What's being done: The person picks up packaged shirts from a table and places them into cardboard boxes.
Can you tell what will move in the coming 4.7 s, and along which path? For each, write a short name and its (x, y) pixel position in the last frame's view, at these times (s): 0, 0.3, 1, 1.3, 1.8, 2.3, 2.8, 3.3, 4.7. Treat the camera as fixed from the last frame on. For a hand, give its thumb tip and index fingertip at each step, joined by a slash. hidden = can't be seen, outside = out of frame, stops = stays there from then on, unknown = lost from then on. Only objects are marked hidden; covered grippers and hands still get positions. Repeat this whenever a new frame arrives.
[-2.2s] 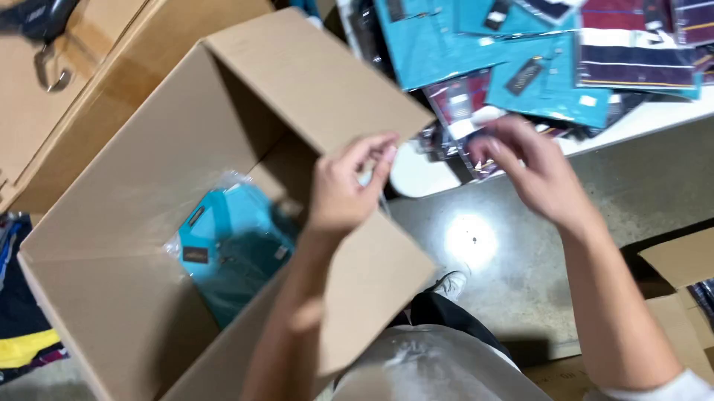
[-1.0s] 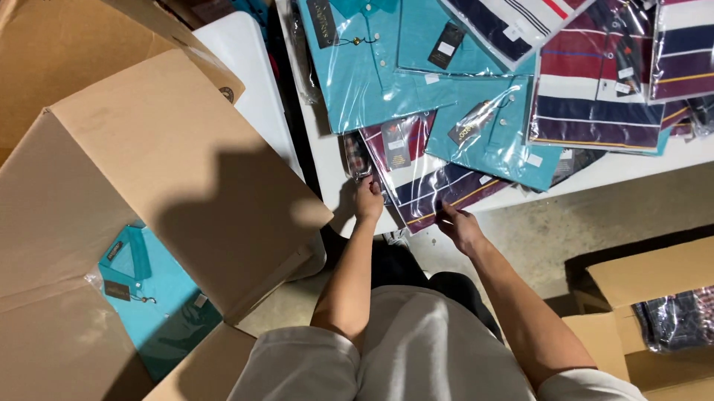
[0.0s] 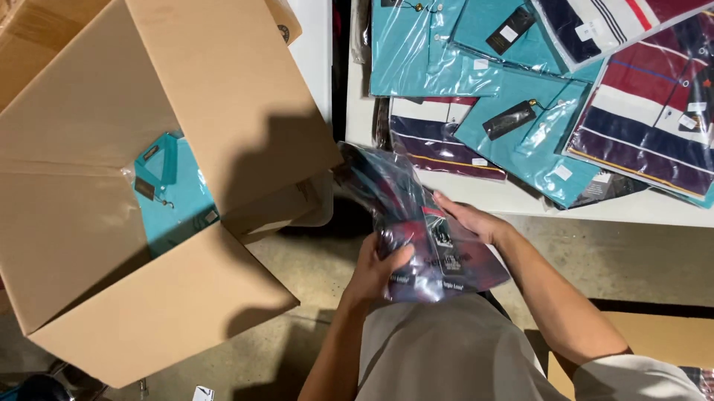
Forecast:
red and navy plaid shirt in plastic bag: (422, 232) (465, 229) outside outside outside outside outside outside (608, 377)
left hand: (427, 247)/(420, 245) (433, 308)/(432, 291) (677, 273)/(641, 253) outside outside outside outside outside outside/(687, 392)
right hand: (433, 199)/(433, 201) (492, 194)/(488, 179) outside outside outside outside outside outside (647, 363)/(633, 360)

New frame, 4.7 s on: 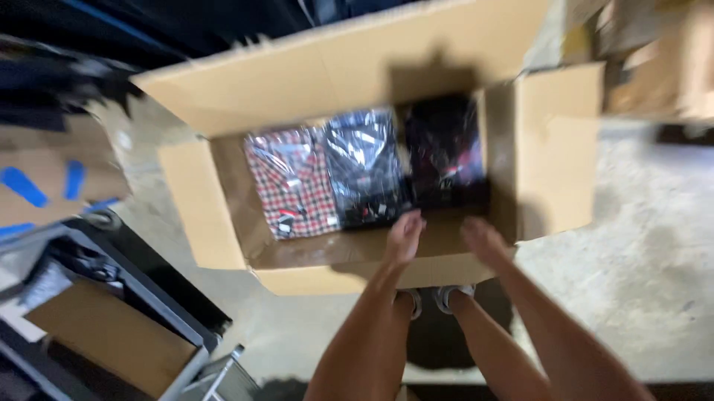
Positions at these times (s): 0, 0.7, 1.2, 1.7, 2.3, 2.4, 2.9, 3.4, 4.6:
left hand: (420, 219)/(420, 213) (470, 369)/(476, 347) outside outside outside outside outside outside outside/(416, 379)
right hand: (462, 231)/(466, 220) outside/(514, 378) outside outside outside outside outside outside outside

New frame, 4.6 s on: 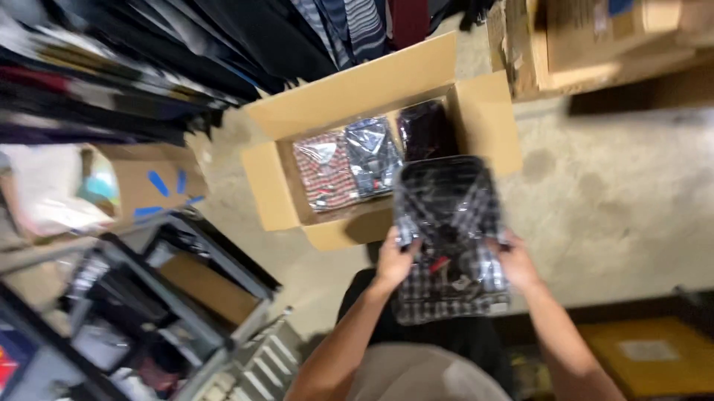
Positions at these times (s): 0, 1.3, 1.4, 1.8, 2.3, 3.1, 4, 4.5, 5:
black and white plaid shirt in plastic bag: (448, 239) (428, 140) stops
left hand: (420, 237)/(410, 230) (407, 162)/(403, 156) (409, 169)/(411, 169) (409, 225)/(416, 224) (440, 249)/(447, 253) outside outside outside outside
right hand: (481, 242)/(482, 239) (450, 157)/(458, 151) (454, 165)/(456, 161) (457, 225)/(455, 224) (498, 302)/(496, 291) outside outside outside outside

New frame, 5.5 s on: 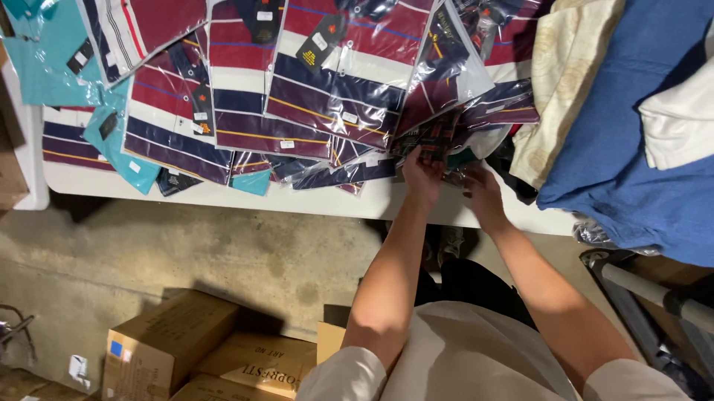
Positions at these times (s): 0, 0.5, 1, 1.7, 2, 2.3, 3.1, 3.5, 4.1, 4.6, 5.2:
teal polo shirt in plastic bag: (463, 163) (435, 165) (431, 155) (511, 245) (492, 167) (438, 174) (148, 275) (41, 260) outside outside outside
red and black tartan shirt in plastic bag: (430, 139) (417, 139) (416, 131) (422, 137) hidden hidden hidden hidden hidden hidden hidden
left hand: (420, 145)/(427, 151) (399, 150)/(411, 156) (390, 140)/(401, 156) (449, 178)/(452, 167) (394, 166)/(393, 150) (350, 206)/(332, 193) (60, 370)/(54, 353) outside outside outside outside
right hand: (470, 182)/(471, 165) (445, 154)/(470, 163) (446, 127)/(458, 137) (550, 229)/(538, 230) (634, 141)/(565, 124) (493, 168)/(492, 157) (134, 247)/(144, 230) (39, 227)/(46, 211) outside outside outside

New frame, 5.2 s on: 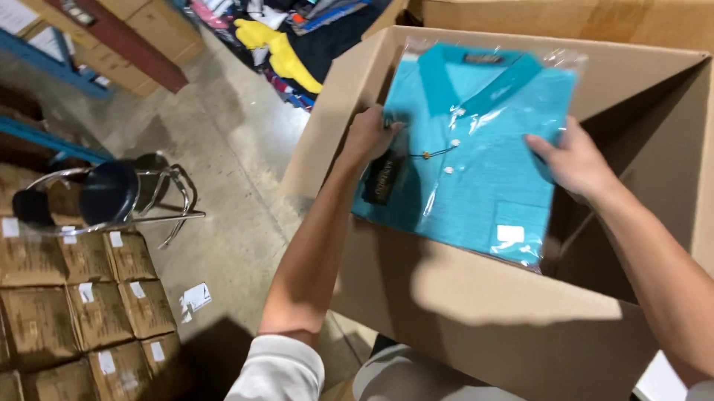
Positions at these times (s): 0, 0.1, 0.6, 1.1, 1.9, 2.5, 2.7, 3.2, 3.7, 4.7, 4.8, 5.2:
teal polo shirt in plastic bag: (466, 150) (455, 160) (437, 176) (437, 184) (465, 181) stops
left hand: (402, 124)/(386, 126) (399, 132)/(384, 134) (393, 153)/(395, 137) (404, 180)/(406, 164) (678, 225)/(707, 231) outside outside outside outside outside outside outside
right hand: (527, 136)/(536, 123) (507, 143)/(510, 133) (464, 181)/(473, 176) (479, 197)/(499, 199) outside outside outside outside outside outside outside outside

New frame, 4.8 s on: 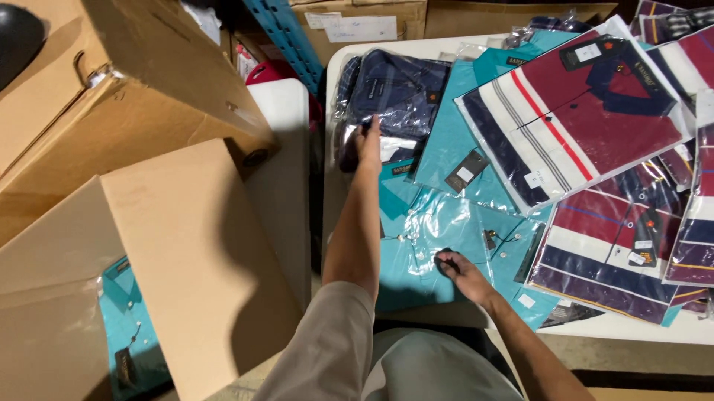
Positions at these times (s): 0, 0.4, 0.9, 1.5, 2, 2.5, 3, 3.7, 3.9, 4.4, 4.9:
navy blue plaid shirt in plastic bag: (398, 95) (402, 80) (329, 40) (351, 252) (619, 326) outside hidden hidden hidden hidden outside
left hand: (378, 114)/(372, 124) (388, 99)/(371, 108) (353, 71)/(323, 66) (380, 126)/(378, 102) (532, 299)/(502, 235) outside outside outside outside outside outside
right hand: (439, 265)/(438, 258) (447, 264)/(439, 259) (443, 262)/(436, 258) (473, 217)/(478, 203) (623, 343)/(645, 333) outside outside outside outside outside outside

